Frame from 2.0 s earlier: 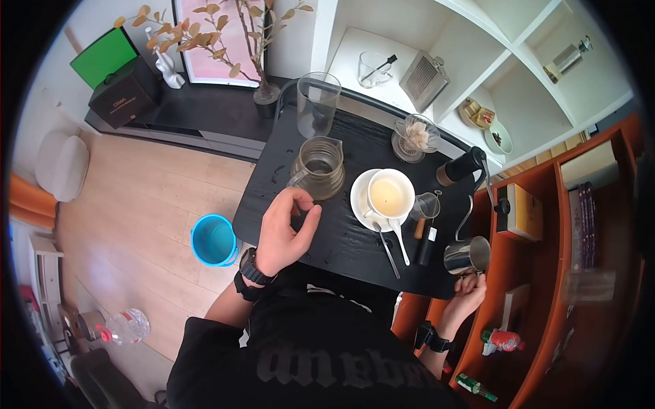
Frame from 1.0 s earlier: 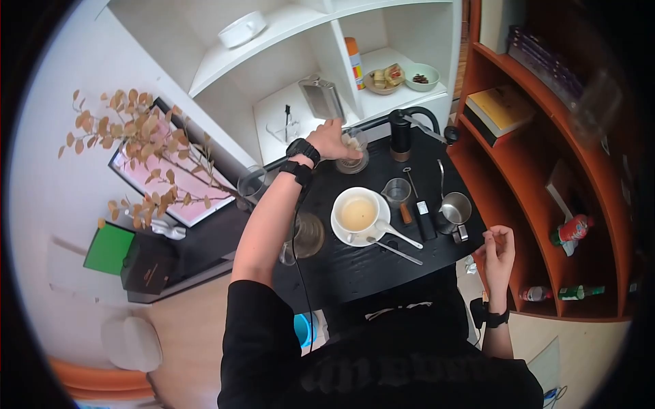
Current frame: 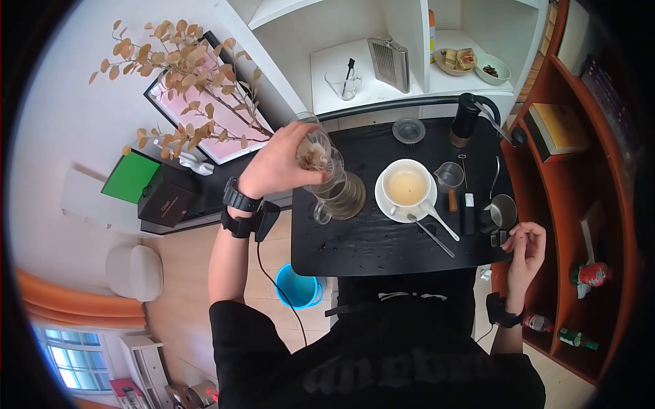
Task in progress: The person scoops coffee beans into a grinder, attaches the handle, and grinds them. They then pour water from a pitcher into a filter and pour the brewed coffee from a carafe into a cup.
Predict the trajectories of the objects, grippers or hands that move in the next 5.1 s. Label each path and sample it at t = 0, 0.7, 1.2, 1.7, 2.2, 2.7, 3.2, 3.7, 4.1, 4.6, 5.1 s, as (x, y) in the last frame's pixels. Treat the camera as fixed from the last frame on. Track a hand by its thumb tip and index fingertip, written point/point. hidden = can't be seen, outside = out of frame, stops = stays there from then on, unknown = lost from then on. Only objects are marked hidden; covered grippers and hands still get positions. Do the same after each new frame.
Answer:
steel gooseneck kettle: (498, 214) (498, 214) (496, 209) (473, 216) (455, 205) (457, 205) (501, 215) (499, 207) stops
left hand: (322, 175)/(317, 127) (336, 184)/(319, 135) (409, 227)/(393, 188) (426, 200)/(399, 156) stops
right hand: (520, 233)/(522, 226) (506, 234)/(518, 224) (512, 227)/(505, 242) (491, 223)/(500, 237) (470, 207)/(490, 214) (473, 205)/(492, 214) (524, 226)/(519, 238) (522, 229)/(526, 228) (463, 212)/(471, 198) (448, 196)/(450, 197) (449, 195)/(451, 186)

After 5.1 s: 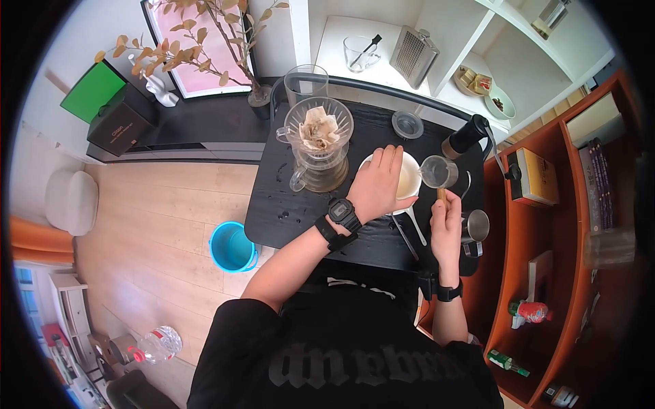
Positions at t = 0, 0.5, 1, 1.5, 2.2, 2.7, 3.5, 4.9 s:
white coffee cup: (405, 178) (405, 178) (405, 178) (405, 178) (396, 178) (391, 168) (397, 169) (395, 179)
right hand: (438, 201)/(440, 193) (441, 199)/(433, 195) (430, 207)/(433, 200) (442, 233)/(446, 219) (440, 250)/(439, 235) (441, 250)/(438, 238) (436, 251)/(431, 245) (429, 201)/(426, 198)

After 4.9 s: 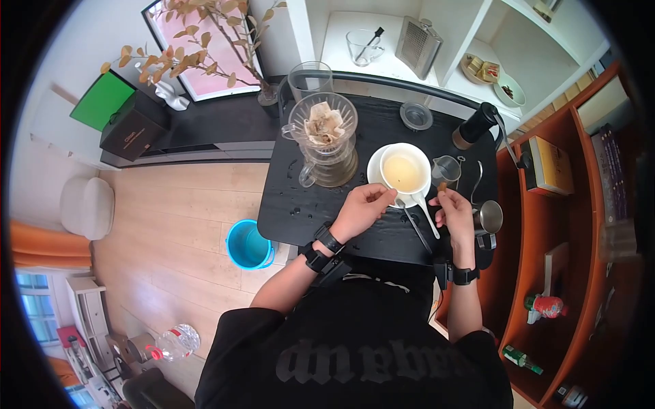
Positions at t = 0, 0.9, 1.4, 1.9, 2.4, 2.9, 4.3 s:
white coffee cup: (404, 171) (403, 172) (404, 171) (404, 171) (405, 169) (404, 182) (393, 205)
left hand: (394, 192)/(391, 204) (384, 202)/(384, 200) (381, 202)/(381, 200) (390, 200)/(389, 200) (394, 191)/(394, 204) (382, 196)/(378, 210) (358, 215)/(363, 231)
right hand: (441, 192)/(437, 190) (440, 202)/(444, 189) (454, 194)/(446, 191) (444, 204)/(454, 193) (454, 212)/(463, 196) (463, 214)/(474, 194) (461, 229)/(460, 216)

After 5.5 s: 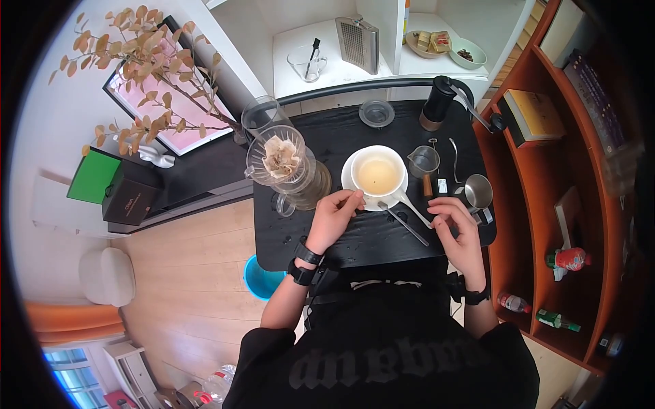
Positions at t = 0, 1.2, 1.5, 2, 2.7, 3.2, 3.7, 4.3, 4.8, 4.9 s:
left hand: (360, 193)/(365, 204) (392, 204)/(368, 147) (392, 195)/(363, 144) (387, 191)/(365, 145) (386, 191)/(365, 146) (391, 194)/(367, 145) (302, 183)/(248, 139) (295, 227)/(259, 194) (304, 228)/(267, 194) (302, 228)/(266, 196)
right hand: (439, 219)/(432, 210) (435, 210)/(440, 193) (427, 195)/(429, 186) (430, 182)/(424, 173) (429, 187)/(417, 185) (427, 202)/(432, 189) (440, 215)/(433, 209) (483, 203)/(482, 194) (486, 209)/(478, 225) (489, 211)/(483, 226)

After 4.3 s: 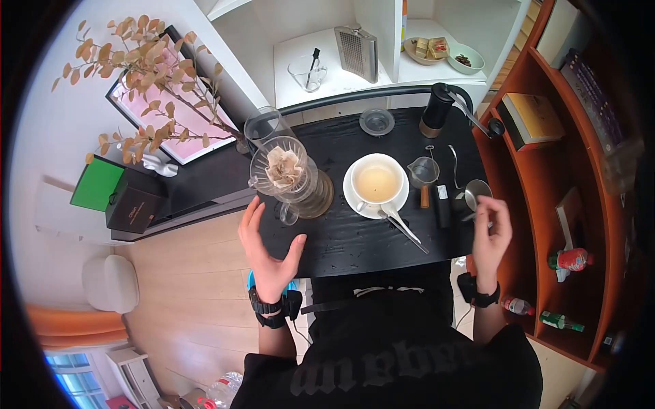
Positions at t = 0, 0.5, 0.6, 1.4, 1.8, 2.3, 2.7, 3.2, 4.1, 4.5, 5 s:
clear coffee dripper with paper filter: (283, 169) (283, 169) (283, 169) (283, 169) (283, 169) (283, 169) (283, 169) (283, 169) (275, 157) (280, 168) (295, 142)
steel gooseneck kettle: (474, 197) (473, 198) (477, 198) (393, 132) (350, 129) (414, 138) (480, 205) (475, 202) stops
left hand: (298, 235)/(263, 203) (307, 236)/(270, 204) (305, 237)/(269, 206) (261, 281)/(221, 264) (250, 294)/(212, 280) (256, 279)/(226, 265) (276, 260)/(270, 275) (259, 228)/(249, 217) (287, 179)/(284, 122) (290, 192)/(290, 133) (308, 163)/(297, 107)
right hand: (482, 208)/(481, 199) (487, 214)/(479, 230) (490, 215)/(483, 231) (418, 99)/(456, 126) (345, 99)/(395, 102) (449, 107)/(459, 133) (512, 206)/(510, 231) (485, 219)/(479, 227) (504, 220)/(511, 209) stops

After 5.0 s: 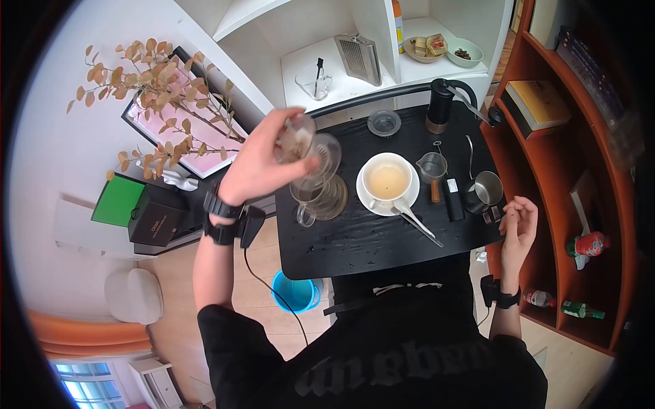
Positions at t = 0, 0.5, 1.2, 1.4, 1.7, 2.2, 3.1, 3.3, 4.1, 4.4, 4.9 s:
clear coffee dripper with paper filter: (304, 146) (388, 113) (381, 111) stops
glass carafe with handle: (320, 195) (320, 195) (320, 195) (320, 195) (320, 195) (318, 193) (313, 214) (308, 213) (307, 224) (297, 224) (281, 224)
left hand: (316, 164)/(302, 115) (388, 127)/(387, 85) (397, 101)/(380, 65) (344, 101)/(327, 67) (274, 196)/(278, 195) (304, 207)/(310, 226) (288, 232)/(292, 259) (292, 232)/(296, 255) (268, 238)/(273, 266) (286, 241)/(292, 264) (271, 253)/(278, 274)
right hand: (511, 210)/(516, 196) (528, 223)/(536, 211) (525, 224)/(533, 212) (515, 219)/(521, 207) (486, 215)/(491, 203) (478, 217)/(477, 213) (469, 223)/(467, 220) (467, 225)/(465, 222) (463, 227)/(460, 226) stops

